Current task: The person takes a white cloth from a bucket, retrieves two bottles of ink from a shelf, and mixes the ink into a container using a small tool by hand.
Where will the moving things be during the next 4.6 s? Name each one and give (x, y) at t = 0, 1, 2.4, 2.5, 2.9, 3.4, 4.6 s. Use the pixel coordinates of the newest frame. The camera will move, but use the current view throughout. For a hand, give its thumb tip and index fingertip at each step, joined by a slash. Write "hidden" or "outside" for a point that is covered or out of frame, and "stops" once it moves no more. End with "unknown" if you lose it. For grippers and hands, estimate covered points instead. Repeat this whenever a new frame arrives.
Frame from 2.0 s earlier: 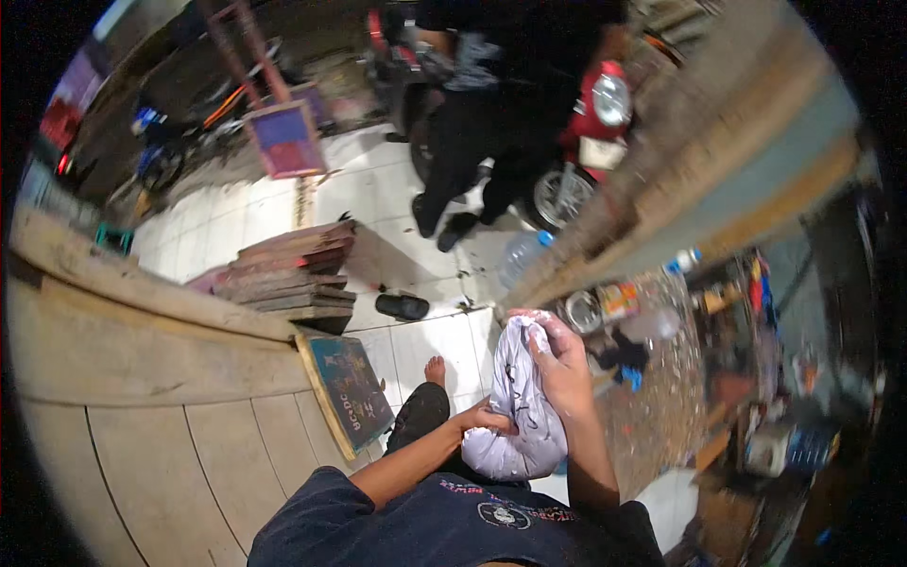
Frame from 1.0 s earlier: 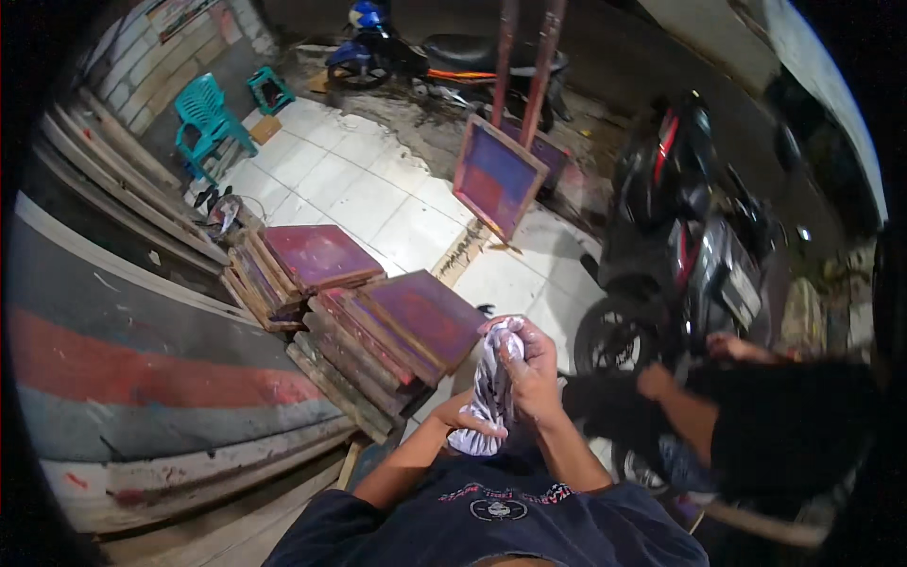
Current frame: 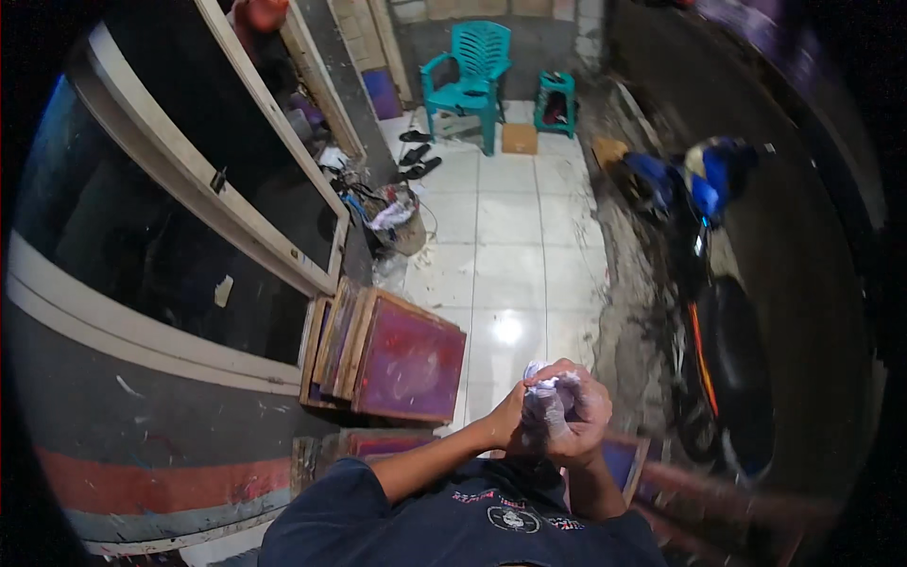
white cloth-like bag: (543, 408) (403, 107) (315, 43) (307, 45) (292, 57) (270, 76) (302, 135)
left hand: (558, 442)/(567, 402) (403, 105)/(405, 107) (326, 47)/(321, 49) (318, 50)/(314, 51) (303, 63)/(301, 64) (277, 84)/(276, 87) (305, 143)/(308, 145)
right hand: (539, 394)/(536, 379) (359, 76)/(356, 80) (317, 29)/(314, 30) (308, 32)/(306, 33) (288, 45)/(286, 46) (260, 69)/(258, 69) (295, 130)/(297, 130)

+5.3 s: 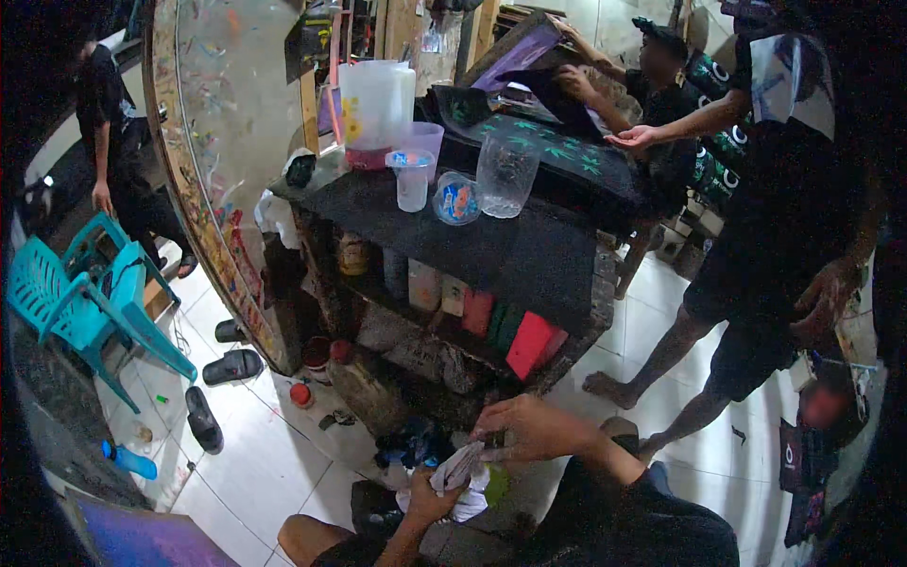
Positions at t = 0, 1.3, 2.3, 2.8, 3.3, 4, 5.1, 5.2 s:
white cloth-like bag: (459, 482) (443, 497) (438, 507) (488, 539) (503, 548) (508, 547) (522, 525) (519, 527)
left hand: (466, 486)/(448, 473) (465, 497)/(452, 485) (456, 496)/(452, 486) (498, 498)/(497, 510) (505, 514)/(514, 518) (505, 523)/(517, 516) (521, 504)/(527, 505) (522, 506)/(528, 507)
right hand: (487, 456)/(478, 437) (461, 466)/(450, 458) (450, 537)/(438, 511) (500, 547)/(492, 549) (516, 542)/(505, 546) (522, 533)/(510, 536) (500, 505)/(510, 502) (497, 505)/(507, 501)

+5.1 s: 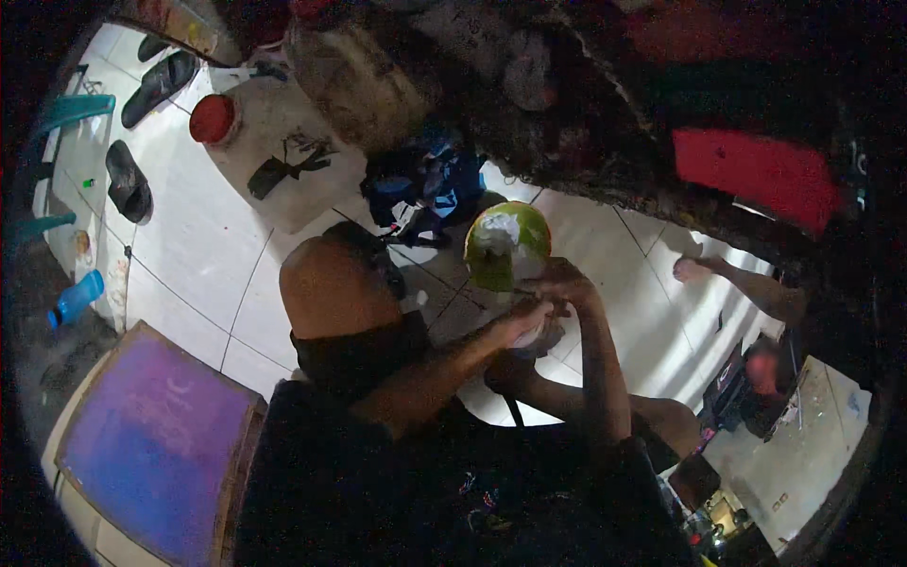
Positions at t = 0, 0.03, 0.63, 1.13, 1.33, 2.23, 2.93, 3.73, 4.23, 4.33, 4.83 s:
left hand: (543, 301)/(545, 297) (541, 301)/(543, 297) (546, 304)/(556, 305) (554, 313)/(562, 315) (555, 317)/(563, 319) (559, 311)/(563, 315) (558, 296)/(563, 308) (547, 304)/(551, 312) (553, 308)/(559, 316) (550, 307)/(555, 311) (548, 301)/(549, 297)
right hand: (513, 288)/(522, 280) (510, 286)/(519, 278) (522, 282)/(526, 283) (531, 292)/(526, 278) (539, 289)/(540, 278) (541, 279)/(532, 270) (538, 292)/(524, 281) (525, 260)/(531, 256) (515, 268)/(523, 266) (516, 266)/(524, 263) (529, 262)/(525, 255)

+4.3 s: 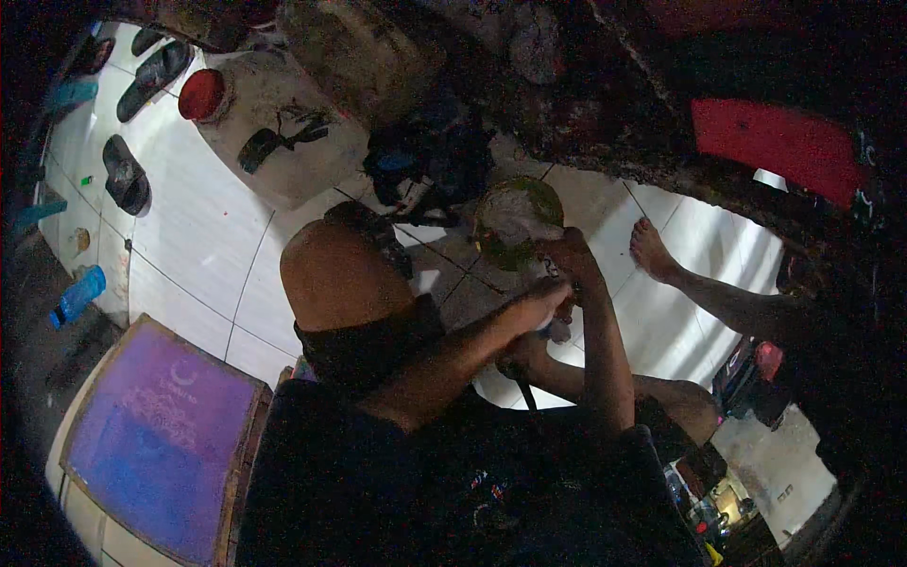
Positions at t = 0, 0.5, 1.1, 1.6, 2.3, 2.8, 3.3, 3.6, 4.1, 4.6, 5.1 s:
white cloth-like bag: (554, 319) (552, 312) (516, 327) (505, 333) (520, 343) (534, 337) (542, 334) (543, 335) (544, 340) (546, 342) (546, 332)
left hand: (569, 291)/(573, 295) (568, 285)/(569, 280) (543, 318)/(542, 304) (501, 312)/(511, 292) (551, 319)/(546, 322) (559, 312)/(557, 314) (556, 309)/(560, 310) (566, 304)/(570, 307) (573, 311)/(577, 314) (574, 306)/(581, 308) (572, 298)/(580, 299)
right hand: (536, 247)/(543, 245) (549, 243)/(545, 237) (547, 241)/(538, 239) (526, 236)/(518, 232) (560, 235)/(539, 229) (532, 270)/(539, 231) (540, 268)/(550, 227) (541, 282)/(554, 234) (555, 258)/(558, 231) (549, 251)/(538, 244) (542, 237)/(543, 219)

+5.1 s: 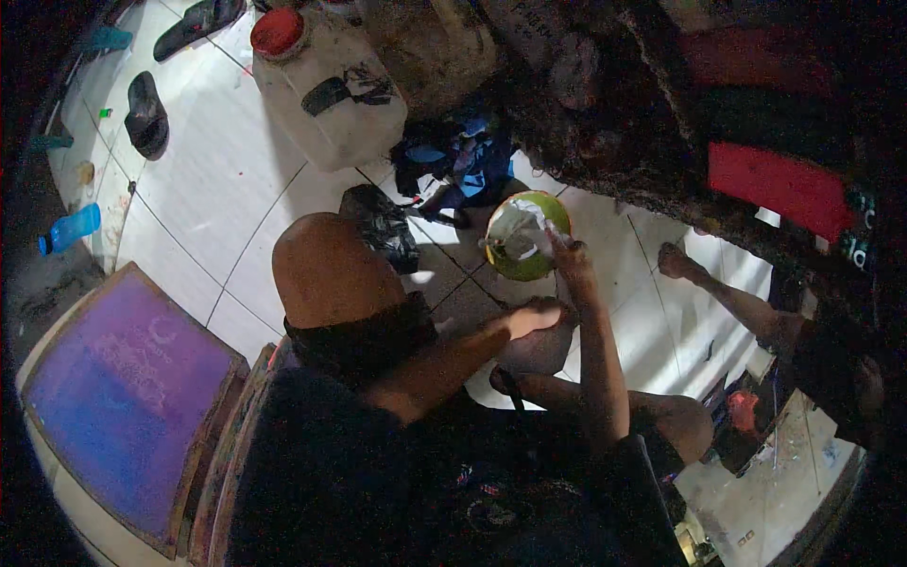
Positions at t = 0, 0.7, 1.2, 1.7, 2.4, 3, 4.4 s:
white cloth-like bag: (537, 344) (536, 340) (527, 333) (536, 338) (510, 331) (504, 323) (511, 328)
left hand: (568, 314)/(574, 318) (564, 313)/(571, 316) (551, 305)/(558, 309) (559, 310)/(564, 311) (530, 312)/(529, 311) (521, 308)/(511, 293) (507, 301)/(500, 306)
right hand: (546, 253)/(548, 237) (548, 240)/(556, 253) (547, 240)/(555, 233) (546, 248)/(553, 243) (536, 252)/(545, 248) (557, 265)/(557, 258) (547, 241)/(534, 234)

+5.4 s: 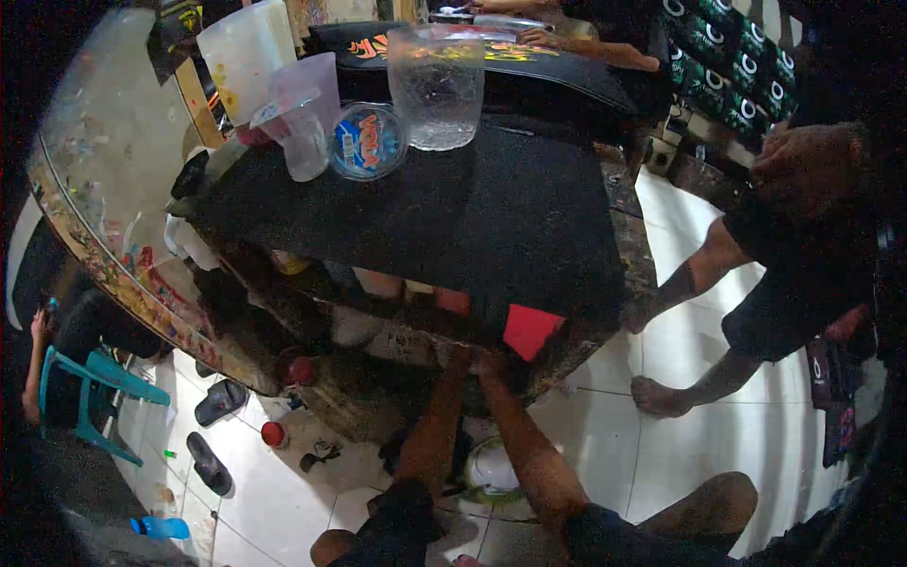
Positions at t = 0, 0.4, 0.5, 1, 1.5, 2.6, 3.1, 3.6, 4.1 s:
white cloth-like bag: (485, 418) (481, 376) (480, 361) stops
bright pink ink bottle: (530, 330) (530, 330) (530, 330) (530, 330) (530, 330) (530, 330) (549, 308) (355, 341) (278, 273)
left hand: (477, 336)/(466, 326) (472, 363)/(461, 350) (462, 389)/(451, 373) (422, 360)/(418, 347) (455, 383)/(452, 359) (519, 347)/(494, 315) (555, 327)/(506, 290) (375, 352)/(326, 333) (296, 287)/(264, 290)
right hand: (478, 351)/(482, 340) (486, 404)/(483, 404) (497, 424)/(493, 429) (526, 417)/(521, 428) (505, 415)/(512, 410) (535, 434)/(514, 417) (554, 443)/(531, 437) (542, 422)/(519, 404) (435, 257)/(432, 190)

